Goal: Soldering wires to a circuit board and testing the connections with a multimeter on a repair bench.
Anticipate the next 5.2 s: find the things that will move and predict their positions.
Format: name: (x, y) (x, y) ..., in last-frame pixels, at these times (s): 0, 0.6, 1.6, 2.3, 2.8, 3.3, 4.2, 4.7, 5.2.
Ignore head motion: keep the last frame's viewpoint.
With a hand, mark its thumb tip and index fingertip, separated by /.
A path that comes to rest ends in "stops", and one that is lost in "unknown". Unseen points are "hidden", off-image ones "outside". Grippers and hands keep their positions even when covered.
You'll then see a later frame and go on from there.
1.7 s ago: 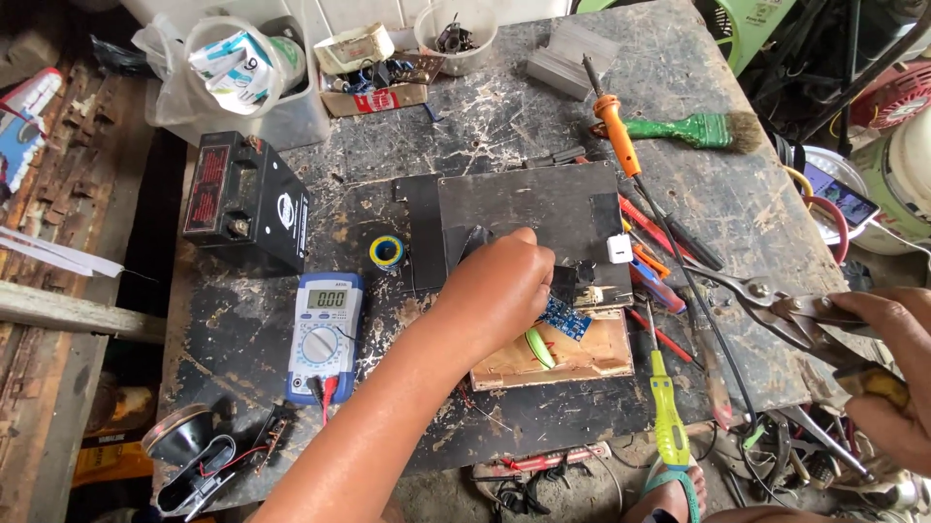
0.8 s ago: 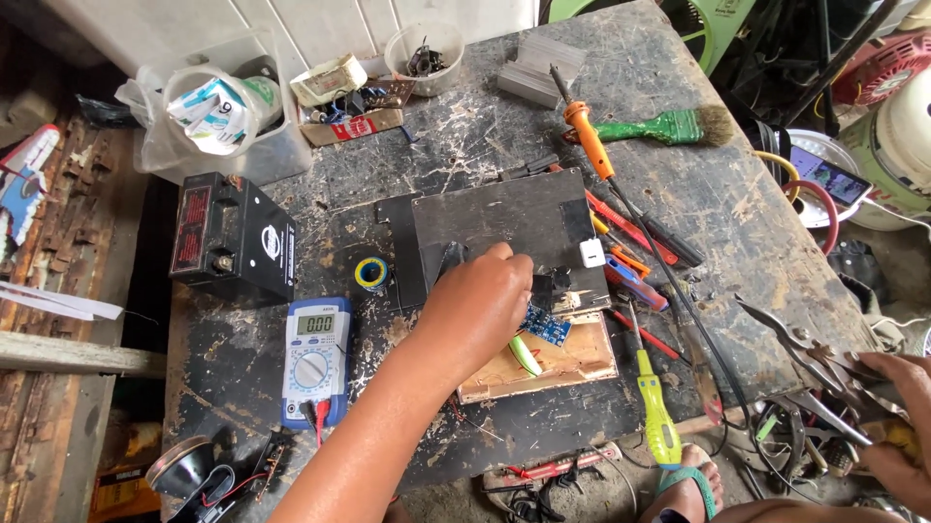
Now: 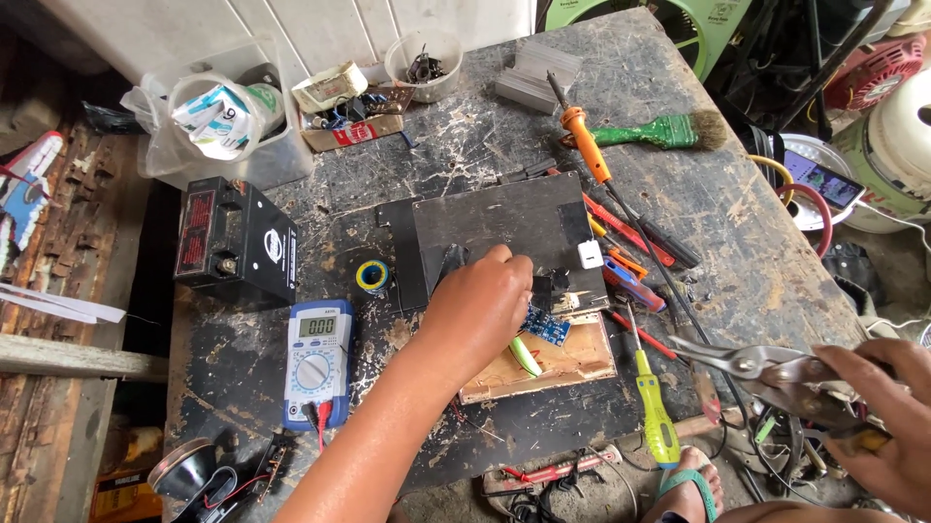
metal tin snips with yellow handle: (793, 381) (690, 312) (668, 233) stops
orange-handled soldering iron: (585, 142) (585, 142) (585, 142) (608, 130) (752, 269) (751, 298) (693, 314) (687, 310) (686, 309)
right hand: (835, 433)/(828, 346) (752, 372)/(741, 277) (667, 199)/(650, 167) (614, 157)/(592, 126) (785, 278)/(759, 262) (789, 295)/(757, 282) (687, 310)/(677, 295) (674, 307)/(666, 291) (670, 307)/(665, 292)

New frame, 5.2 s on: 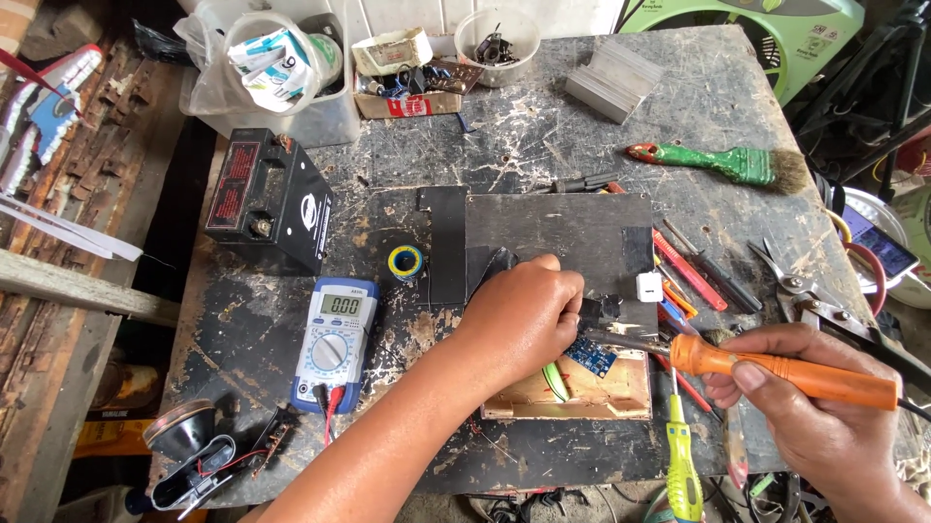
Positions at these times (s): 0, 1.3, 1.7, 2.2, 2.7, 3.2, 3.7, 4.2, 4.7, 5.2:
orange-handled soldering iron: (756, 370) (762, 361) (752, 324) (744, 315) (744, 318) (745, 319) (748, 321) (784, 328) (816, 336) (874, 243)
right hand: (738, 364)/(732, 346) (757, 354)/(744, 336) (754, 302)/(744, 315) (741, 288)/(738, 315) (740, 291)/(732, 317) (739, 295)/(731, 312) (738, 295)/(732, 308) (791, 301)/(776, 319) (827, 309)/(804, 315) (841, 243)/(850, 218)

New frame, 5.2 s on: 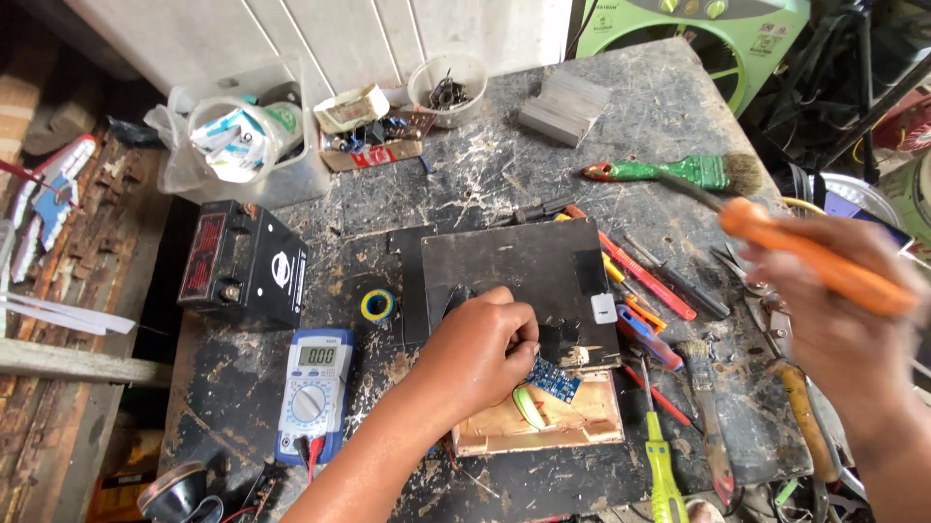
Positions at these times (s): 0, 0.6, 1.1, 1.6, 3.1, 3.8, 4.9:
metal tin snips with yellow handle: (771, 323) (771, 323) (783, 321) (812, 330) (671, 382) (671, 379) (791, 322)
orange-handled soldering iron: (793, 250) (612, 179) stops
right hand: (765, 252)/(771, 226) (644, 204)/(592, 177) (759, 346)/(802, 275) (804, 399)/(849, 305) (746, 450)/(708, 349) (745, 442)/(701, 354) (771, 374)/(825, 312)

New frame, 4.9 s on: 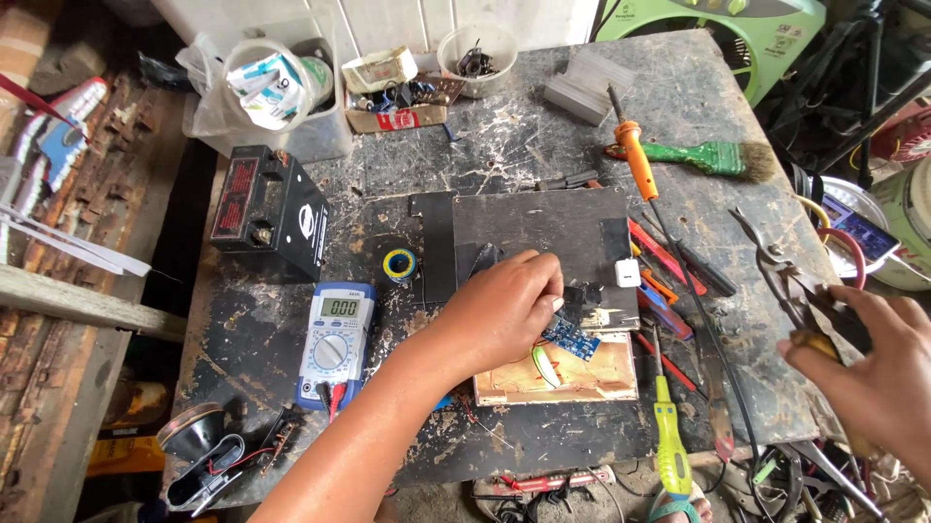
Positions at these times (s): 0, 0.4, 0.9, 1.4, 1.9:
metal tin snips with yellow handle: (800, 298) (765, 298) (743, 302) (743, 302) hidden
left hand: (552, 302)/(546, 308) (544, 304)/(540, 309) (433, 344)/(431, 349) (421, 418)/(419, 419) (421, 397)/(411, 409)
right hand: (780, 343)/(833, 288) (749, 340)/(806, 283) unknown

